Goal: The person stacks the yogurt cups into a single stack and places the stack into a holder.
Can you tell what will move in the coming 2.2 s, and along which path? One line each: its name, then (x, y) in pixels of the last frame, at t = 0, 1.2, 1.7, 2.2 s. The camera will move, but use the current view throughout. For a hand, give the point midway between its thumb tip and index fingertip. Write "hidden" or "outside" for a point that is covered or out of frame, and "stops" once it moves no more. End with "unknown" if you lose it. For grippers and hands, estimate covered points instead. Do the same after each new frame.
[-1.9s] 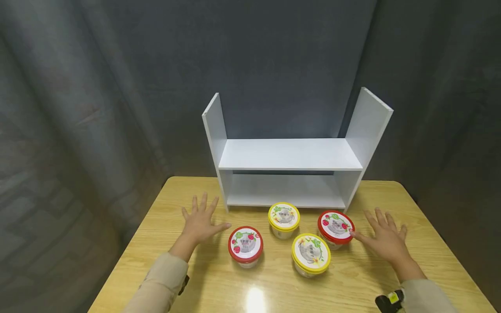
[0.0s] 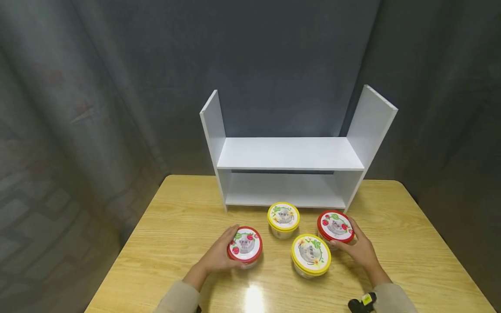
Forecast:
red-lidded yogurt cup: (245, 248) (249, 242) (258, 231) (272, 221)
left hand: (244, 248) (248, 240) (258, 229) (271, 219)

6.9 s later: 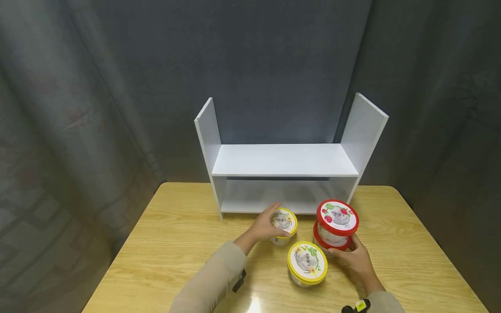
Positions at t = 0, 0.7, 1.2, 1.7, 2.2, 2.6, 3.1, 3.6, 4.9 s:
yellow-lidded yogurt cup: (282, 226) (282, 225) (282, 225) (281, 226) (281, 224) (284, 221) (286, 218) (293, 213) (318, 200)
left hand: (290, 220) (282, 224) (281, 225) (281, 225) (282, 223) (284, 219) (286, 215) (291, 210) (315, 196)

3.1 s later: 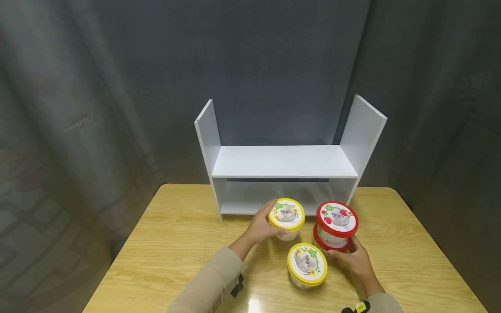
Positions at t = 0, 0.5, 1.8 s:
yellow-lidded yogurt cup: (286, 219) (292, 214) (317, 201)
left hand: (286, 216) (291, 211) (315, 197)

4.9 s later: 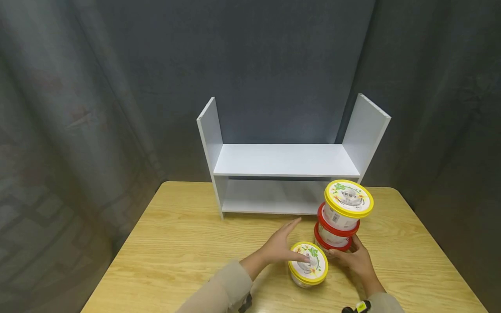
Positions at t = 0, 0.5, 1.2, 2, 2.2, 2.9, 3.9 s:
yellow-lidded yogurt cup: (308, 264) (308, 264) (308, 264) (305, 260) (305, 258) (307, 241) (336, 213)
left hand: (310, 240) (308, 260) (309, 264) (306, 260) (305, 256) (306, 238) (331, 207)

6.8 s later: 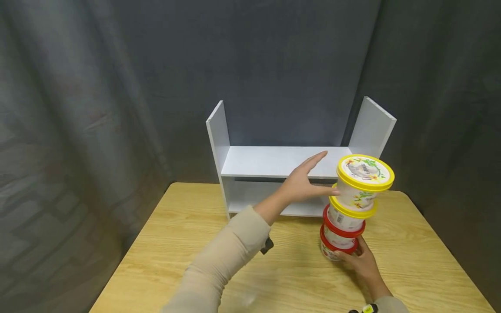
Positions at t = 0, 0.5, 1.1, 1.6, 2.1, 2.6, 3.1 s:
left hand: (338, 171) (295, 172) (240, 169) (214, 158) (216, 155) (215, 154) (221, 153)

